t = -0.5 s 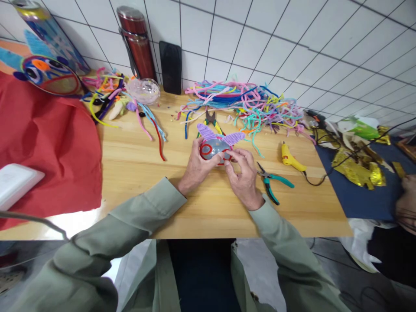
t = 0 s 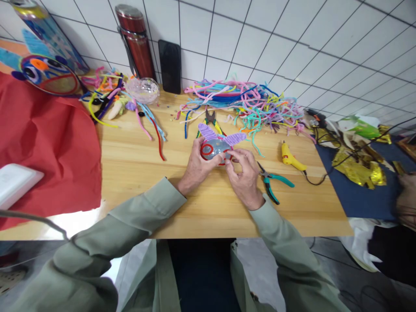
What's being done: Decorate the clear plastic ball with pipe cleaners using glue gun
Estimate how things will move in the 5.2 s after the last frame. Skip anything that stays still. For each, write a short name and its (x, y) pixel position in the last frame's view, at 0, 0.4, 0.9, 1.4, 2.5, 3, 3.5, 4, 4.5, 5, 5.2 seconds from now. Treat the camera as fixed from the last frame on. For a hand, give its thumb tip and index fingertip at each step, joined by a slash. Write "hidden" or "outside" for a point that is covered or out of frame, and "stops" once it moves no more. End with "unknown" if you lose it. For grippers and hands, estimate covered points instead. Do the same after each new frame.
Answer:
right hand: (227, 160)/(225, 153) (228, 160)/(224, 152) (227, 161)/(223, 152) (228, 161)/(224, 156) (230, 163)/(225, 154) (228, 163)/(225, 155) (226, 166)/(233, 151) (236, 161)/(237, 149) (231, 159)/(236, 148) (229, 158)/(235, 149) (236, 155)/(237, 151)

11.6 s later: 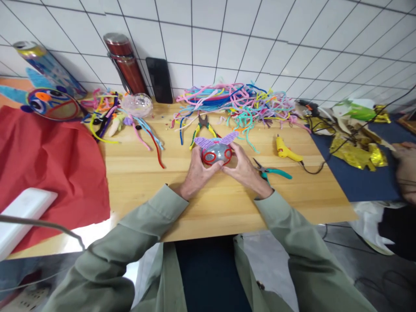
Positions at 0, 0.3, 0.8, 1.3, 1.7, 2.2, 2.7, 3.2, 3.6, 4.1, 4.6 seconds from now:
clear plastic ball with purple ears and red rings: (216, 153) (217, 152) (214, 147) (207, 134) stops
yellow pipe cleaner: hidden hidden hidden hidden hidden hidden hidden (281, 89) (297, 54) (255, 122) (249, 143)
right hand: (218, 166)/(223, 141) (218, 168)/(226, 140) (242, 157)/(236, 157) unknown

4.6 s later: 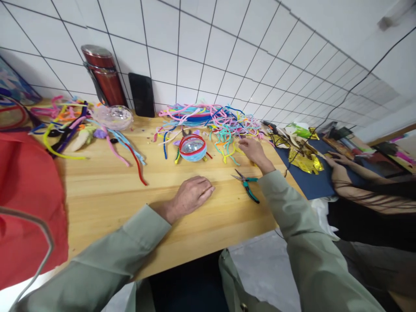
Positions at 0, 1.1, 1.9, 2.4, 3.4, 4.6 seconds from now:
yellow pipe cleaner: (229, 155) (229, 155) hidden hidden (223, 160) (225, 185)
curled yellow pipe cleaner: hidden (247, 124) (217, 182) (225, 175) (250, 143) (250, 143)
left hand: (212, 188)/(209, 192) (213, 187)/(211, 193) (206, 176)/(204, 183) (203, 171)/(200, 182) (212, 179)/(208, 174) (226, 196)/(215, 207)
right hand: (240, 146)/(236, 145) (251, 139)/(248, 137) (212, 169)/(211, 172) (224, 161)/(224, 164) (228, 152)/(231, 157) (233, 166)/(235, 170)

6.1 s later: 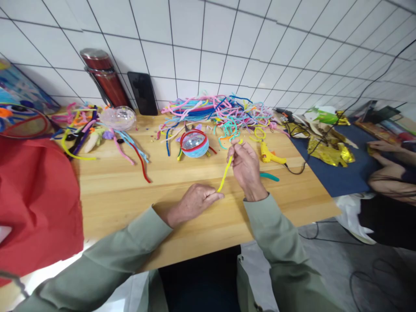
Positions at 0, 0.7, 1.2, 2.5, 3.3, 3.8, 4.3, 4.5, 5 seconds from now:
clear plastic ball with purple ears and red rings: (194, 143) (194, 143) (194, 143) (194, 143) (194, 143) (194, 143) (207, 156) (207, 157) (202, 158)
yellow pipe cleaner: (226, 173) (224, 184) (220, 196) (207, 179) (214, 194) (231, 167) (235, 181) (234, 183) (228, 182)
left hand: (225, 192)/(205, 201) (209, 166)/(209, 167) (209, 162)/(201, 170) (197, 156)/(183, 163) (201, 157)/(193, 173) (187, 148)/(184, 144) (200, 161)/(193, 159) (203, 164)/(194, 153) (209, 169)/(196, 149)
right hand: (232, 142)/(232, 144) (214, 161)/(209, 150) (203, 165)/(203, 171) (222, 198)/(216, 199) (232, 207)/(221, 212) (211, 134)/(216, 139) (219, 152)/(224, 155) (218, 151)/(222, 156) (214, 150)/(218, 154)

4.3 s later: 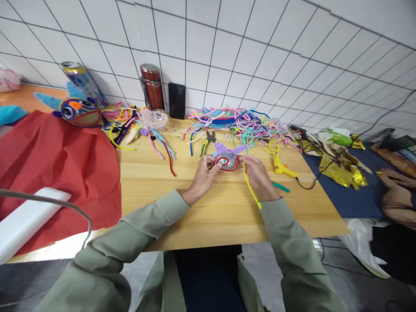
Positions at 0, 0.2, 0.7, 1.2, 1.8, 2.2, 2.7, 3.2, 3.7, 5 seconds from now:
yellow pipe cleaner: (250, 186) (249, 187) (244, 186) (235, 163) (223, 165) (223, 166) (224, 167) (228, 163) stops
left hand: (220, 164)/(214, 161) (223, 167)/(215, 157) (228, 172)/(218, 153) (226, 169)/(215, 150) (229, 170)/(216, 148) (229, 171)/(220, 148) (230, 172)/(222, 150) (224, 168)/(222, 150) (222, 167)/(219, 149) (220, 167)/(217, 150)
right hand: (239, 158)/(242, 161) (238, 157)/(240, 162) (235, 156)/(236, 160) (235, 163)/(232, 161) (229, 164)/(221, 166) (228, 162)/(221, 167) (228, 162)/(221, 168) (230, 163)/(224, 162) (237, 164)/(231, 162) (234, 166)/(227, 164)

